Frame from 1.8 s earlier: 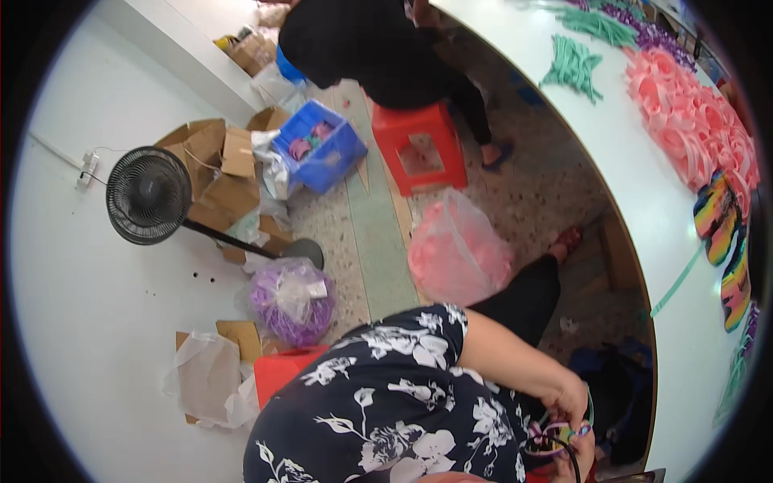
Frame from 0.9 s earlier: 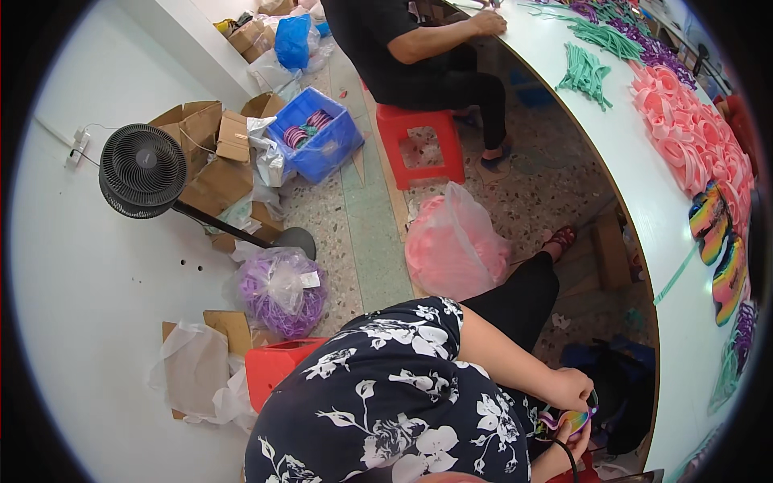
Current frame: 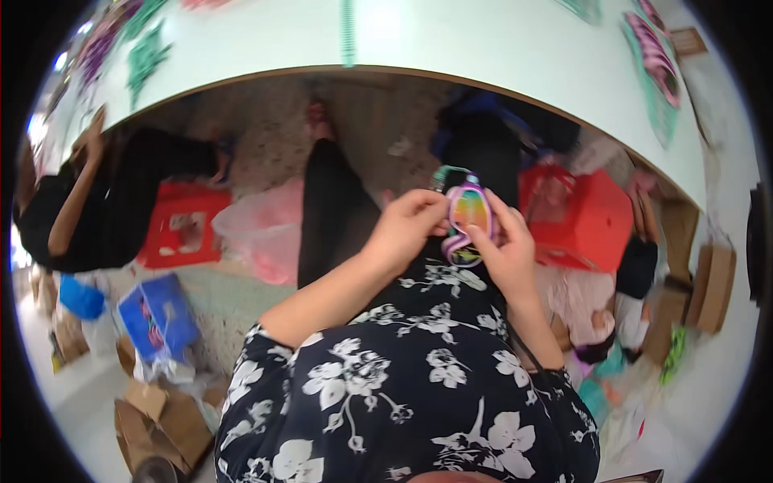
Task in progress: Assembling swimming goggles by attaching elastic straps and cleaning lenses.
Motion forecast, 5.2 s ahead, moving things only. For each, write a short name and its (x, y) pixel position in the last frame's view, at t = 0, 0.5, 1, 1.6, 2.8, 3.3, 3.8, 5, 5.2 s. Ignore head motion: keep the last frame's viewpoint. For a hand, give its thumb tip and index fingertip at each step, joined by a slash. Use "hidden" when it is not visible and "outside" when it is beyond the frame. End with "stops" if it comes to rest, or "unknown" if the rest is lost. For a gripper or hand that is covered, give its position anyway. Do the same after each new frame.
purple swimming goggles with green strap: (466, 217) (470, 223) (475, 220) (443, 236) (408, 198) (358, 195) (381, 209) stops
left hand: (447, 204)/(450, 205) (456, 219)/(452, 214) (465, 225)/(454, 205) (436, 241)/(439, 199) (403, 219)/(387, 202) (341, 218)/(320, 206) (355, 232)/(340, 233) stops
right hand: (472, 229)/(488, 196) (470, 235)/(484, 198) (477, 224)/(482, 188) (463, 225)/(463, 203) (412, 214)/(411, 182) (375, 177)/(376, 164) (384, 188)/(379, 178) (381, 192)/(380, 187) (380, 189)/(380, 187)

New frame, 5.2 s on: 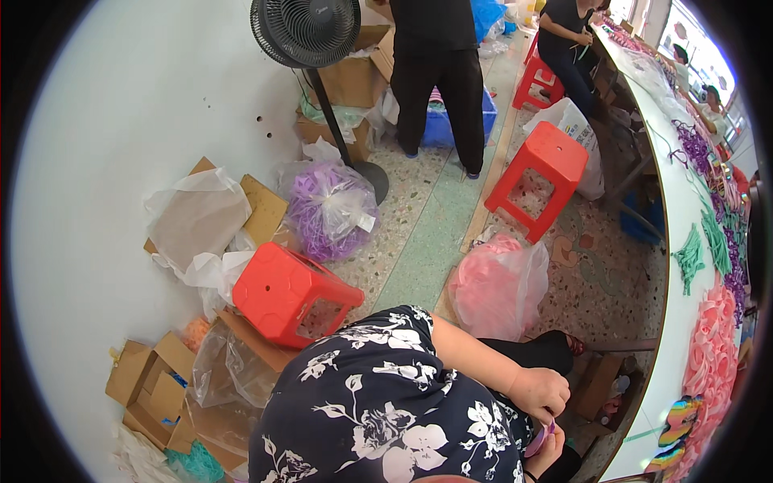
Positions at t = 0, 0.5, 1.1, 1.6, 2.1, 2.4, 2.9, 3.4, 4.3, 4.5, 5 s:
purple swimming goggles with green strap: (542, 436) (563, 437) (558, 434) (553, 440) (555, 433) (551, 436) (549, 436) (547, 442) stops
left hand: (545, 425)/(547, 415) (488, 229)/(490, 214) (391, 200)/(384, 196) (547, 372)/(550, 357) (534, 389)/(551, 369) (534, 388)/(550, 368) (533, 384)/(549, 365) (533, 385)/(549, 367) (535, 390)/(558, 369) stops
right hand: (553, 433)/(548, 426) (571, 448)/(567, 439) (565, 446)/(561, 438) (561, 452)/(556, 444) (560, 448)/(557, 439) (557, 449)/(555, 441) (553, 449)/(553, 441) (549, 455)/(549, 447) stops

